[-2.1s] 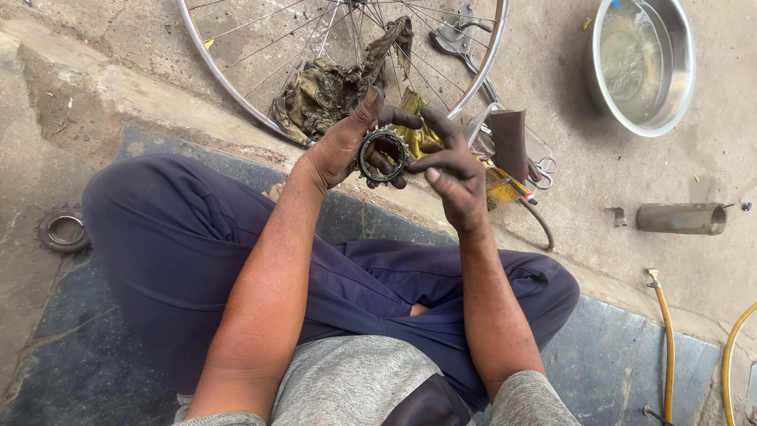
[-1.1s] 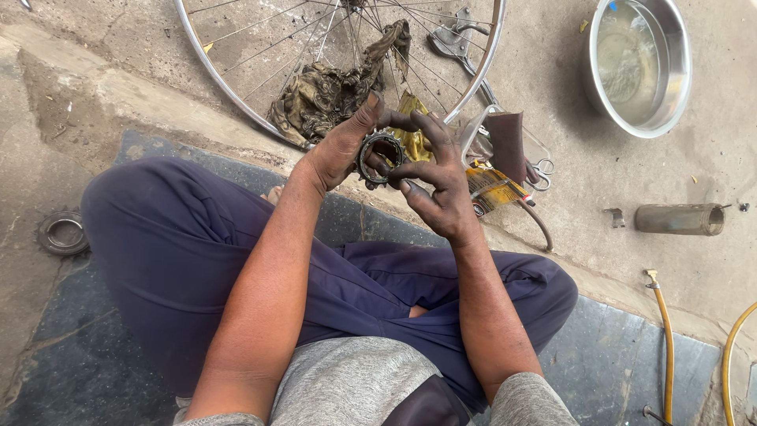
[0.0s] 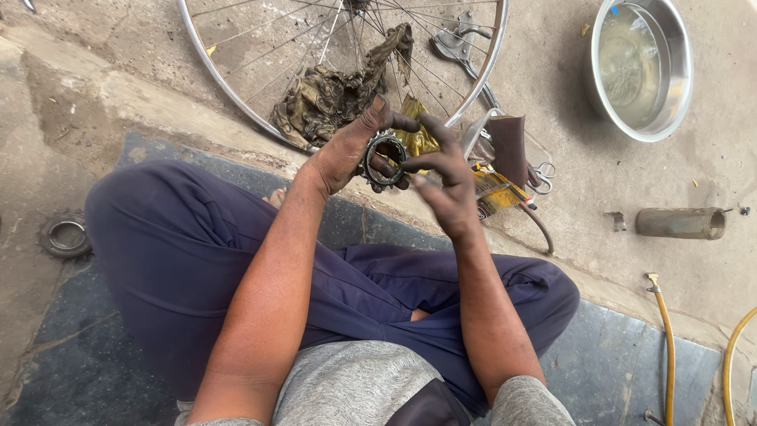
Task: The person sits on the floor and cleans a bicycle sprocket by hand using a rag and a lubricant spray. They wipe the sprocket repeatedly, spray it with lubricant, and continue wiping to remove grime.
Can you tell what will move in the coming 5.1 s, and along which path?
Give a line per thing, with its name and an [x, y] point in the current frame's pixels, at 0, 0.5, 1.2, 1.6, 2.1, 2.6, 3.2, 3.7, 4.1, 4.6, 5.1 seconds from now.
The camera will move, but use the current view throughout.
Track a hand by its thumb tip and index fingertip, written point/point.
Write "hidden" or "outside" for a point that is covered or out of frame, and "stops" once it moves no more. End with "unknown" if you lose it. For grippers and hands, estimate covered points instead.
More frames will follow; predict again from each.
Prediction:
toothed metal sprocket ring: [384, 161] [386, 160] [394, 189] [391, 205] [386, 187] [388, 181] [335, 113] hidden hidden hidden hidden
dirty brown rag: [329, 97] [329, 97] [329, 97] [329, 97] [329, 97] [329, 97] [329, 97] [329, 97] [363, 90] [365, 91] [368, 95]
left hand: [379, 105]/[412, 125] [372, 105]/[412, 120] [380, 141]/[410, 152] [397, 172]/[398, 175] [367, 144]/[416, 166] [354, 137]/[412, 161] [351, 65]/[361, 59] [365, 79]/[335, 62] [346, 101]/[326, 89] [343, 113]/[326, 108] [340, 125]/[322, 115]
right hand: [411, 178]/[403, 170] [393, 197]/[442, 120] [381, 217]/[422, 147] [390, 229]/[419, 162] [415, 191]/[441, 150] [421, 191]/[430, 163] [432, 176]/[435, 162] [390, 161]/[394, 143] [374, 117]/[390, 70] [374, 111]/[381, 102] [385, 118]/[387, 110]

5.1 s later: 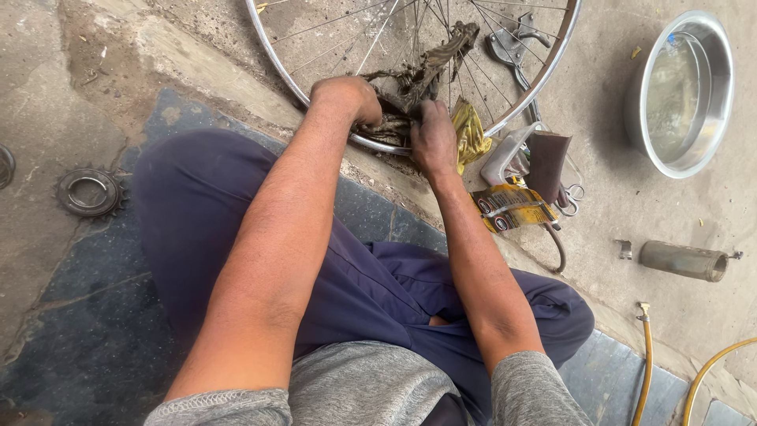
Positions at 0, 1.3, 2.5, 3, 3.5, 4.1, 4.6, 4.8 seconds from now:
dirty brown rag: [402, 95] [407, 99] [440, 195] [469, 201] [469, 178] stops
crumpled gold foil wrapper: [467, 133] [467, 133] [467, 133] [449, 149] [436, 140] stops
left hand: [371, 121]/[352, 107] [374, 139]/[366, 129] [402, 227]/[402, 204] [435, 232]/[437, 202] [445, 223]/[447, 196] [450, 220]/[456, 198] [447, 226]/[455, 205] [451, 229]/[457, 206]
right hand: [415, 121]/[418, 113] [425, 134]/[417, 95] [461, 216]/[459, 179] [493, 220]/[489, 194] [495, 204]/[499, 176] [499, 203]/[496, 189] [503, 202]/[500, 189] [484, 203]/[474, 186]

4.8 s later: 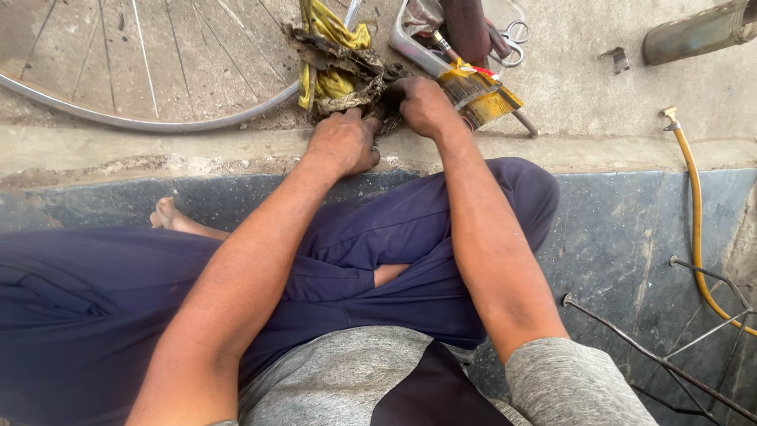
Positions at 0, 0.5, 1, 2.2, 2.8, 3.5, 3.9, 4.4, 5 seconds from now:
toothed metal sprocket ring: hidden hidden hidden hidden hidden [299, 125] [276, 42] [269, 48] [274, 50]
dirty brown rag: [367, 85] [368, 86] [371, 87] [364, 91] [367, 98] [384, 126] [337, 77] stops
crumpled gold foil wrapper: [328, 57] [326, 58] [330, 59] [338, 68] [342, 71] [343, 50] stops
left hand: [375, 157]/[373, 126] [374, 167]/[378, 138] [375, 166]/[379, 139] [370, 169]/[375, 142] [377, 173]/[378, 147] [315, 150]/[305, 102] [291, 61]/[267, 11] [281, 64]/[260, 16] [286, 71]/[263, 28]
right hand: [405, 105]/[388, 91] [408, 110]/[389, 84] [409, 106]/[397, 100] [394, 112]/[401, 104] [407, 101]/[404, 90] [415, 92]/[412, 83] [365, 70]/[356, 44] [343, 50]/[336, 32] [350, 39]/[343, 26]

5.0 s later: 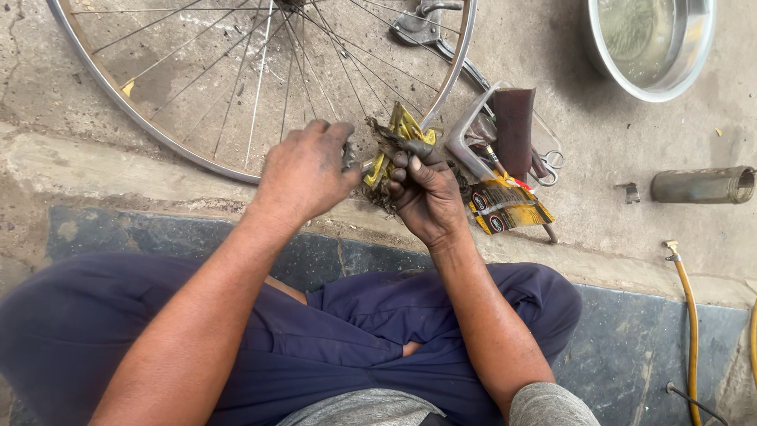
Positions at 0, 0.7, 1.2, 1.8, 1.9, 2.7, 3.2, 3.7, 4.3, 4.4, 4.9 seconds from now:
left hand: [355, 175]/[343, 135] [370, 205]/[356, 170] [378, 205]/[365, 173] [378, 205]/[365, 175] [380, 206]/[366, 177] [370, 211]/[362, 182] [365, 207]/[366, 186] [364, 209]/[365, 188] [370, 208]/[364, 196] [370, 206]/[360, 198] [383, 143]/[369, 127]
right hand: [418, 161]/[412, 148] outside outside [336, 5]/[335, 0] [337, 3]/outside [375, 66]/[365, 48] [361, 70]/[355, 62] [372, 67]/[373, 65] [380, 65]/[381, 67] [387, 68]/[385, 62] [412, 100]/[406, 90]

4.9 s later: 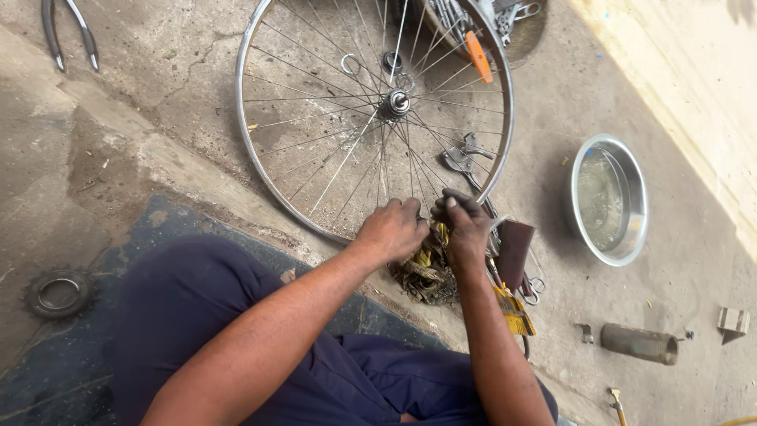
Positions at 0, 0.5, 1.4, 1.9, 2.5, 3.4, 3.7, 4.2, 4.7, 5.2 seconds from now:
toothed metal sprocket ring: hidden hidden [431, 246] [416, 254] [393, 267] [384, 265] [400, 280] [501, 261] [463, 250] [449, 240]
left hand: [425, 226]/[413, 211] [437, 242]/[439, 239] [432, 246]/[432, 246] [433, 248]/[431, 245] [402, 252]/[402, 247] [366, 237]/[373, 238] [364, 216]/[364, 220] [358, 142]/[354, 136] [347, 84]/[347, 84] [359, 76]/[360, 72]
right hand: [451, 200]/[447, 192] [455, 249]/[455, 241] [437, 261]/[440, 245] [437, 257]/[436, 253] [413, 265]/[404, 257] [389, 309]/[432, 253] [386, 308]/[418, 250] [476, 269]/[527, 233] [444, 253]/[484, 220] [428, 248]/[468, 215]

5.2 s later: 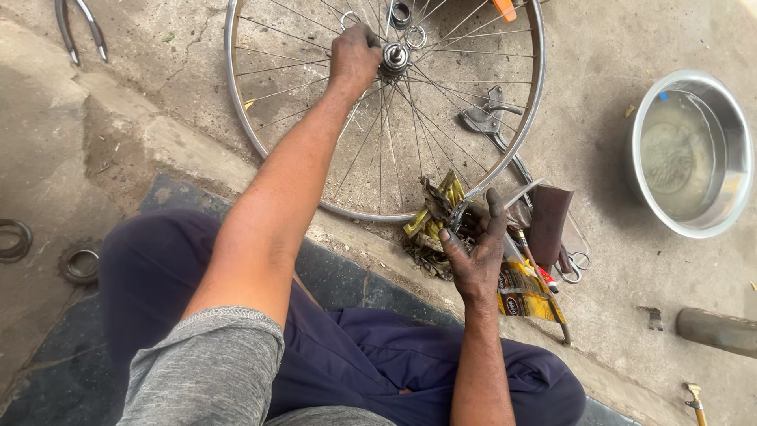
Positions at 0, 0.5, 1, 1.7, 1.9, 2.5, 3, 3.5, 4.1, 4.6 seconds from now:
toothed metal sprocket ring: [466, 222] [463, 222] [458, 223] [458, 226] [456, 231] [418, 235] [346, 204] [352, 203] [356, 213] [367, 221]
yellow printed lubricant packet: [525, 291] [525, 291] [525, 291] [525, 291] [525, 291] [525, 291] [525, 291] [525, 291] [502, 301] [469, 274]
left hand: [374, 51]/[375, 47] [372, 51]/[375, 50] [375, 53]/[373, 49] [378, 54]/[373, 57] [377, 64]/[373, 60] [425, 181]/[430, 214] [331, 168]/[359, 171] [340, 164]/[368, 165] [348, 173]/[377, 173] [374, 180]/[392, 184]
right hand: [439, 232]/[492, 192] [435, 231]/[488, 192] [431, 232]/[483, 191] [431, 238]/[481, 196] [433, 242]/[482, 198] [395, 267]/[447, 205] [536, 227]/[546, 218] [515, 223]/[508, 229] [468, 265]/[489, 259] [457, 281]/[481, 274]

